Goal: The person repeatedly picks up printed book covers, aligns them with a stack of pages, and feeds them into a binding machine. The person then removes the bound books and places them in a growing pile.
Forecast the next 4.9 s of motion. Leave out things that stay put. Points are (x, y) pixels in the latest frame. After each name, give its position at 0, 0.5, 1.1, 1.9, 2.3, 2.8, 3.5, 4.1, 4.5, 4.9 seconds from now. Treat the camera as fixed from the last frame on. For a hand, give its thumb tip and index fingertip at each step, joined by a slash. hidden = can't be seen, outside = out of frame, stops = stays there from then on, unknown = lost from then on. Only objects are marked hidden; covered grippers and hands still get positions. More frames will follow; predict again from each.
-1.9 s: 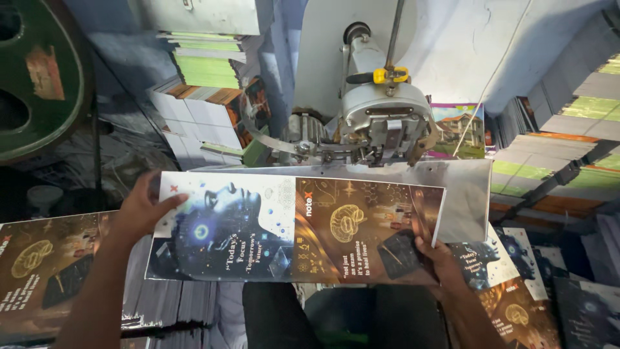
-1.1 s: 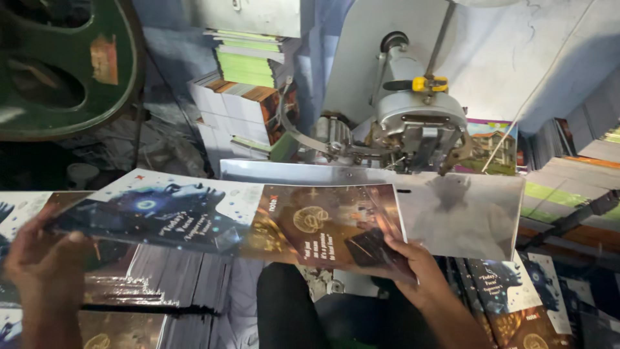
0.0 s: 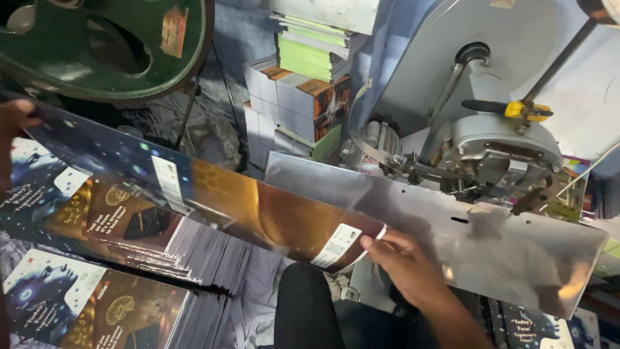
blue and brown printed booklet: (194, 189) (196, 168) (254, 182) (295, 203) (313, 207) (334, 214) (345, 216) (347, 218) (349, 218) (369, 223)
left hand: (45, 123)/(24, 104) (60, 99)/(46, 86) (162, 111)/(153, 96) (217, 144)/(211, 136) (234, 149)/(225, 139) (252, 154)/(244, 146) (262, 159)/(254, 151) (264, 161)/(257, 151) (265, 161)/(256, 152) (285, 165)/(274, 152)
right hand: (367, 241)/(356, 240) (346, 216)/(343, 220) (378, 200)/(372, 203) (420, 209)/(423, 224) (440, 210)/(439, 217) (463, 218)/(469, 228) (472, 226)/(485, 201) (474, 227)/(485, 200) (476, 228)/(486, 200) (497, 233)/(514, 210)

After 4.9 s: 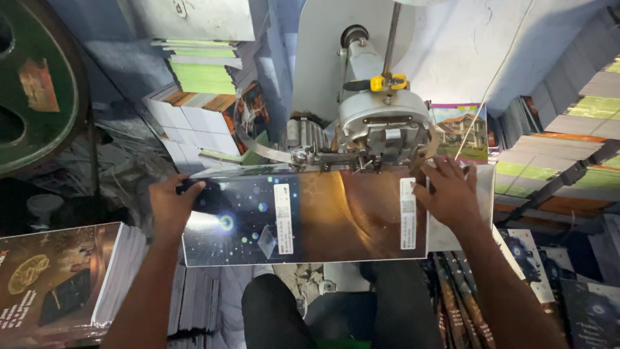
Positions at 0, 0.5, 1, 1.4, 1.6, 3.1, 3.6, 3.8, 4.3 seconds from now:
blue and brown printed booklet: (302, 216) (317, 216) (318, 219) (323, 216) (322, 216) (360, 214) (363, 214) (366, 215) (380, 214)
left hand: (203, 185)/(187, 175) (217, 185)/(197, 174) (220, 187)/(200, 178) (221, 188)/(201, 177) (222, 185)/(202, 173) (258, 196)/(239, 181) (263, 195)/(246, 181) (266, 196)/(250, 183) (281, 200)/(265, 183)
right hand: (416, 189)/(424, 164) (427, 189)/(435, 160) (432, 190)/(441, 165) (433, 190)/(443, 164) (433, 187)/(444, 162) (394, 189)/(413, 173) (398, 188)/(416, 169) (397, 188)/(415, 168) (379, 189)/(391, 165)

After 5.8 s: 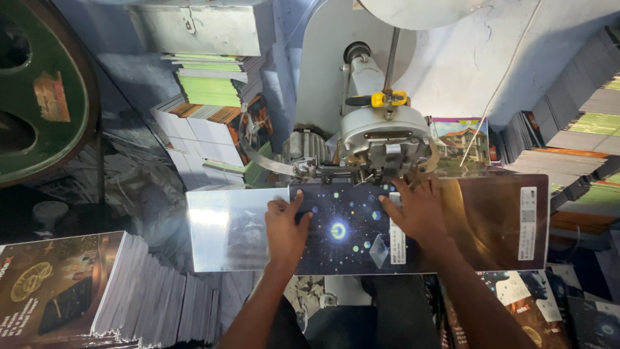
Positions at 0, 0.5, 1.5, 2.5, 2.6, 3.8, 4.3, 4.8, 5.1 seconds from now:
blue and brown printed booklet: (415, 225) (431, 226) (444, 225) (474, 221) (474, 221) (496, 218) (505, 220) (512, 224) (525, 228)
left hand: (309, 216)/(300, 195) (322, 218)/(317, 194) (335, 219)/(331, 194) (355, 222)/(354, 200) (356, 222)/(355, 200) (369, 222)/(368, 199) (370, 224)/(368, 199) (368, 225)/(367, 199) (373, 230)/(368, 200)
right hand: (382, 201)/(392, 178) (399, 201)/(412, 181) (408, 202)/(421, 184) (393, 200)/(402, 181) (394, 199)/(404, 182) (414, 202)/(423, 181) (470, 217)/(458, 177) (486, 215)/(476, 178) (501, 216)/(493, 175)

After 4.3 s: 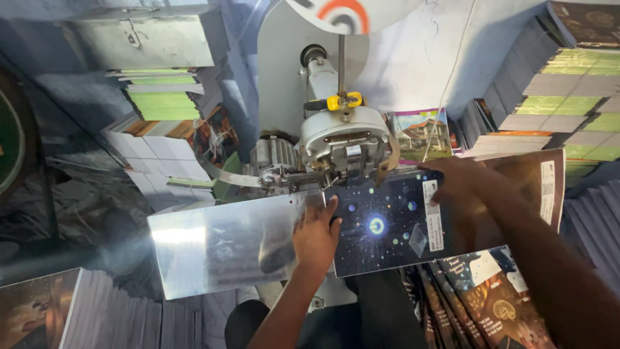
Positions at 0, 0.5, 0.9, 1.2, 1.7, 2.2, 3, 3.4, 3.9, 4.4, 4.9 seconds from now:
blue and brown printed booklet: (450, 208) (458, 211) (470, 213) (500, 213) (571, 242) outside (501, 283) (451, 276) stops
left hand: (340, 221)/(335, 197) (339, 222)/(334, 198) (344, 227)/(335, 198) (349, 231)/(334, 197) (348, 233)/(334, 199) (347, 233)/(332, 200) (349, 234)/(335, 201) (351, 234)/(337, 199) (331, 237)/(325, 200) (261, 247)/(249, 218) (167, 270)/(141, 247)
right hand: (434, 202)/(420, 165) (449, 198)/(436, 163) (463, 197)/(451, 159) (492, 195)/(486, 183) (580, 245)/(588, 238) outside (487, 254)/(495, 230) (441, 212)/(449, 187) (366, 218)/(365, 193) (291, 227)/(280, 208) (255, 218)/(246, 189)

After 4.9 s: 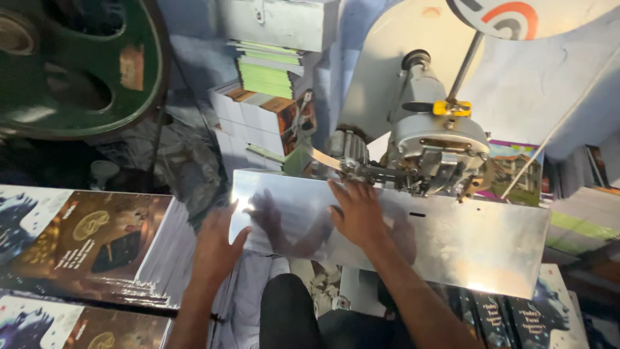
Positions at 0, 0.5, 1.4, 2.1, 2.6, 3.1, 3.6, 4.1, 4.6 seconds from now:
blue and brown printed booklet: (53, 240) (53, 240) (63, 247) (73, 257) (83, 265) (115, 260) (172, 248) (204, 239) (208, 242)
left hand: (248, 229)/(236, 203) (166, 259)/(134, 232) (151, 281)/(146, 268) (160, 284)/(155, 272) (174, 296)/(170, 286) (218, 299)/(200, 275) (206, 215)/(202, 180) (234, 212)/(229, 191) (238, 210)/(225, 197)
right hand: (330, 209)/(331, 180) (329, 212)/(330, 182) (331, 215)/(332, 186) (212, 260)/(211, 263) (198, 262)/(195, 258) (241, 255)/(235, 238) (295, 244)/(286, 224) (320, 236)/(311, 218) (326, 238)/(341, 204)

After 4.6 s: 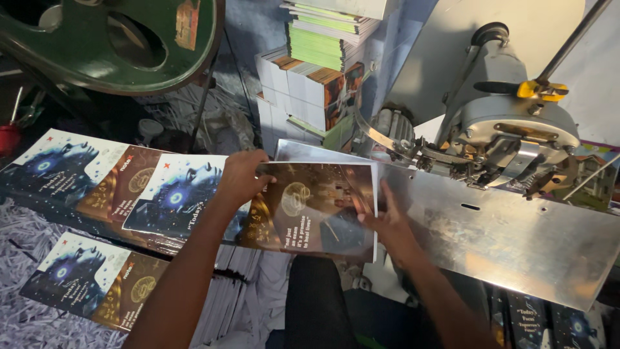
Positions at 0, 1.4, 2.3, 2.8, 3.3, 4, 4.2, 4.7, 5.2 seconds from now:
blue and brown printed booklet: (248, 206) (282, 211) (296, 208) (289, 197) (267, 192) (250, 186) (238, 186) (200, 170) (218, 156)
left hand: (275, 179)/(263, 164) (243, 170)/(221, 165) (194, 192)/(183, 197) (111, 183)/(128, 168) (120, 153)/(112, 133) (100, 101)/(87, 82) (89, 100)/(76, 79) (37, 97)/(13, 77) (74, 90)/(58, 72)
right hand: (361, 218)/(380, 186) (407, 253)/(398, 254) (420, 252)/(415, 258) (416, 248)/(413, 256) (440, 241)/(409, 226) (408, 247)/(397, 247) (396, 248)/(393, 261) (356, 229)/(350, 221) (358, 193)/(354, 197)

